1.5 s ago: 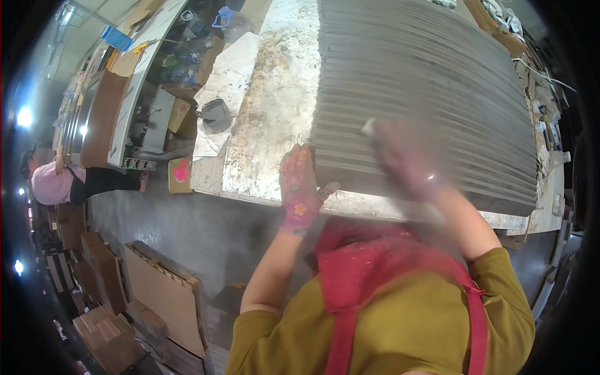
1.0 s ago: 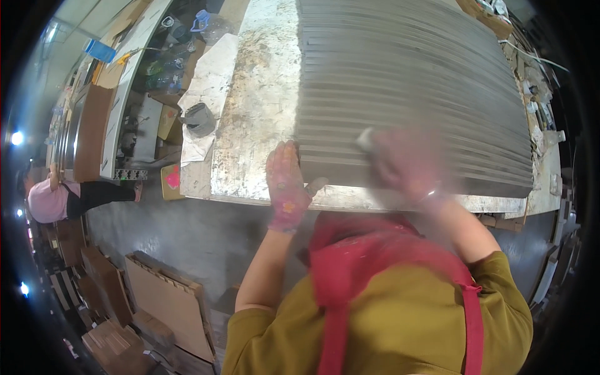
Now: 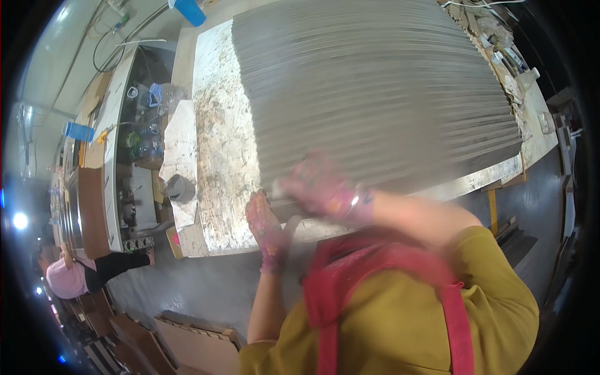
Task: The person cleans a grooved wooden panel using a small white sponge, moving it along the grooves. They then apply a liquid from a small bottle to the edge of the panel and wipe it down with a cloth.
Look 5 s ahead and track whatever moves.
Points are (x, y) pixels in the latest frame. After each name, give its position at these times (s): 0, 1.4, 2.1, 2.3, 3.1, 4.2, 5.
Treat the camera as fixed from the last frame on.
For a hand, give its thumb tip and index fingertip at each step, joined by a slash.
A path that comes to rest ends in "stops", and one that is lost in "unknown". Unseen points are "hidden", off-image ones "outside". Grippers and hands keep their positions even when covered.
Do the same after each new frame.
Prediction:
small white sponge: (279, 188) (265, 59) (266, 57) (251, 71) (372, 34) (251, 41) (290, 31)
left hand: (301, 216)/(259, 194) (309, 216)/(266, 197) (221, 125)/(214, 118) (229, 108)/(225, 97) (238, 104)/(234, 94) (247, 107)/(240, 91) (244, 108)/(238, 89)
right hand: (300, 192)/(289, 182) (273, 66)/(272, 65) (273, 68)/(274, 55) (270, 68)/(270, 65) (380, 44)/(378, 33) (260, 54)/(252, 46) (297, 41)/(292, 32)

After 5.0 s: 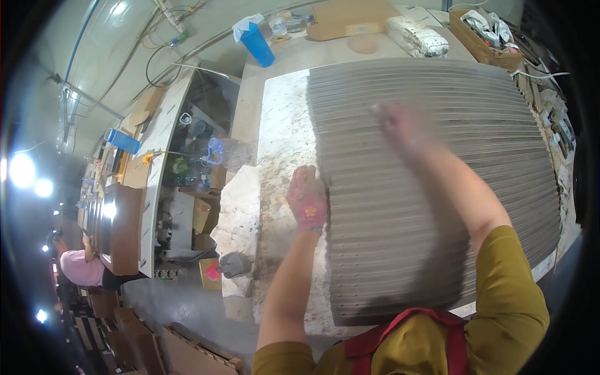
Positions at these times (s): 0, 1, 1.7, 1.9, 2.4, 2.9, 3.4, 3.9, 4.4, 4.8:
small white sponge: (377, 109) (415, 118) (406, 122) (342, 139) (398, 138) (452, 138) (457, 160) (455, 164) (521, 147) (463, 141)
left hand: (316, 187)/(312, 166) (296, 186)/(297, 174) (304, 184)/(304, 171) (312, 181)/(310, 169) (300, 176)/(295, 170) (290, 165)/(287, 157) (419, 162)/(413, 140) (411, 162)/(404, 140) (407, 162)/(400, 140) (415, 158)/(410, 135)
right hand: (383, 123)/(379, 109) (419, 131)/(415, 123) (418, 139)/(412, 127) (353, 148)/(347, 138) (417, 140)/(418, 126) (462, 152)/(461, 140) (476, 160)/(473, 151) (466, 173)/(461, 157) (530, 154)/(529, 145) (472, 146)/(469, 134)

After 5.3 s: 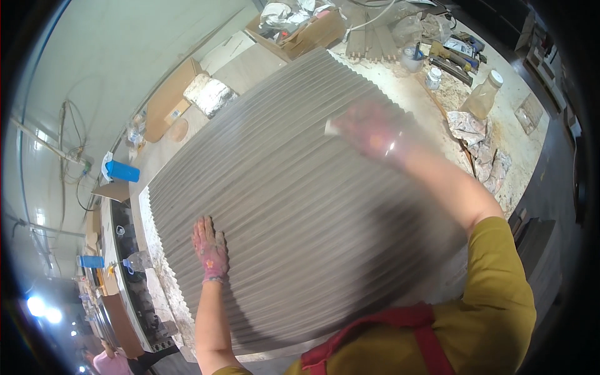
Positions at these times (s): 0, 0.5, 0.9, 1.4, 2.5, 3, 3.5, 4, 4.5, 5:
small white sponge: (332, 128) (252, 174) (349, 86) (204, 197) (358, 75) (234, 162) (300, 106) (207, 192) (325, 49) (299, 67)
right hand: (354, 120)/(347, 108) (254, 183)/(262, 158) (364, 95)/(357, 85) (214, 193)/(212, 181) (367, 85)/(364, 75) (236, 162)/(242, 147) (317, 95)/(311, 87) (213, 194)/(208, 177) (328, 50)/(327, 49) (304, 70)/(304, 65)

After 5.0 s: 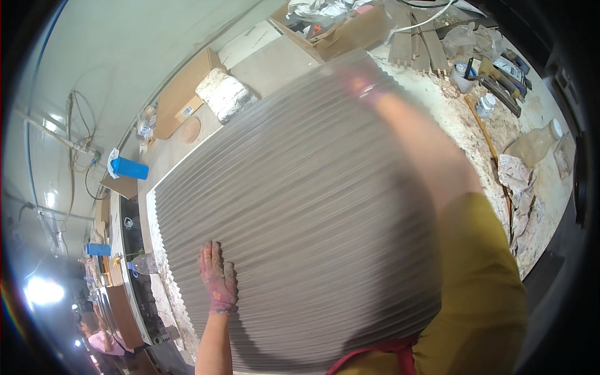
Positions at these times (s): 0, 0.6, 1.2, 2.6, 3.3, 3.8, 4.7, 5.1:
small white sponge: (330, 71) (234, 142) (287, 89) (230, 123) (219, 147) (256, 176) (334, 139) (309, 150)
right hand: (336, 75)/(336, 69) (238, 145)/(241, 128) (286, 89)/(291, 83) (234, 125)/(241, 119) (230, 148)/(232, 142) (270, 179)/(265, 175) (351, 144)/(337, 131) (327, 149)/(309, 140)

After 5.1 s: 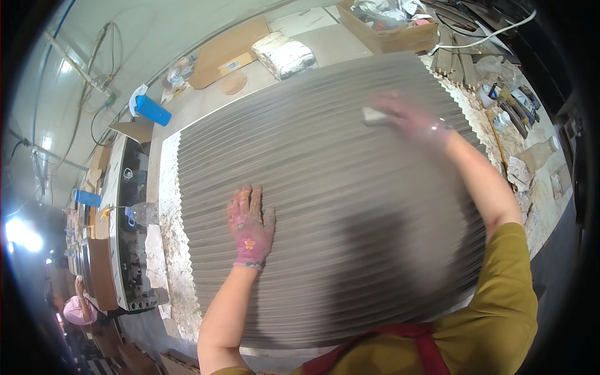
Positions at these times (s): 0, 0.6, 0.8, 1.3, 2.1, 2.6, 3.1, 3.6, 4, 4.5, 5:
small white sponge: (372, 115) (304, 140) (296, 143) (249, 157) (210, 166) (218, 163) (201, 168) (202, 172) (291, 113) (185, 164) (171, 180)
left hand: (267, 209)/(257, 188) (271, 210)/(261, 188) (274, 209)/(261, 188) (274, 212)/(253, 186) (207, 218)/(198, 203) (177, 199)/(172, 190) (193, 203)/(185, 188) (193, 202)/(186, 188) (190, 203)/(185, 189) (195, 200)/(187, 188) (197, 202)/(187, 185)
right hand: (388, 119)/(375, 106) (321, 139)/(310, 135) (313, 144)/(303, 139) (264, 159)/(255, 155) (219, 168)/(209, 157) (229, 175)/(223, 165) (208, 174)/(209, 168) (221, 168)/(214, 162) (307, 121)/(296, 111) (194, 170)/(188, 161) (180, 187)/(178, 174)

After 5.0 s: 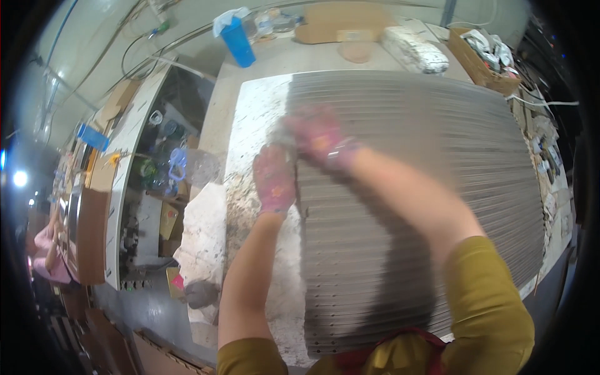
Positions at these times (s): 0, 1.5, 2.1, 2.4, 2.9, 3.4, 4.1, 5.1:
small white sponge: (280, 128) (285, 107) (317, 85) (344, 85) (399, 87) (424, 77) (304, 73) (335, 65)
left hand: (285, 170)/(278, 144) (279, 173)/(276, 147) (283, 168)/(275, 147) (278, 168)/(276, 153) (272, 170)/(270, 148) (269, 171)/(273, 149) (283, 166)/(274, 149) (293, 164)/(283, 146)
right hand: (295, 141)/(294, 124) (302, 119)/(294, 113) (315, 99)/(313, 95) (355, 96)/(351, 88) (408, 98)/(402, 87) (426, 82)/(426, 76) (317, 83)/(314, 75) (337, 72)/(335, 69)

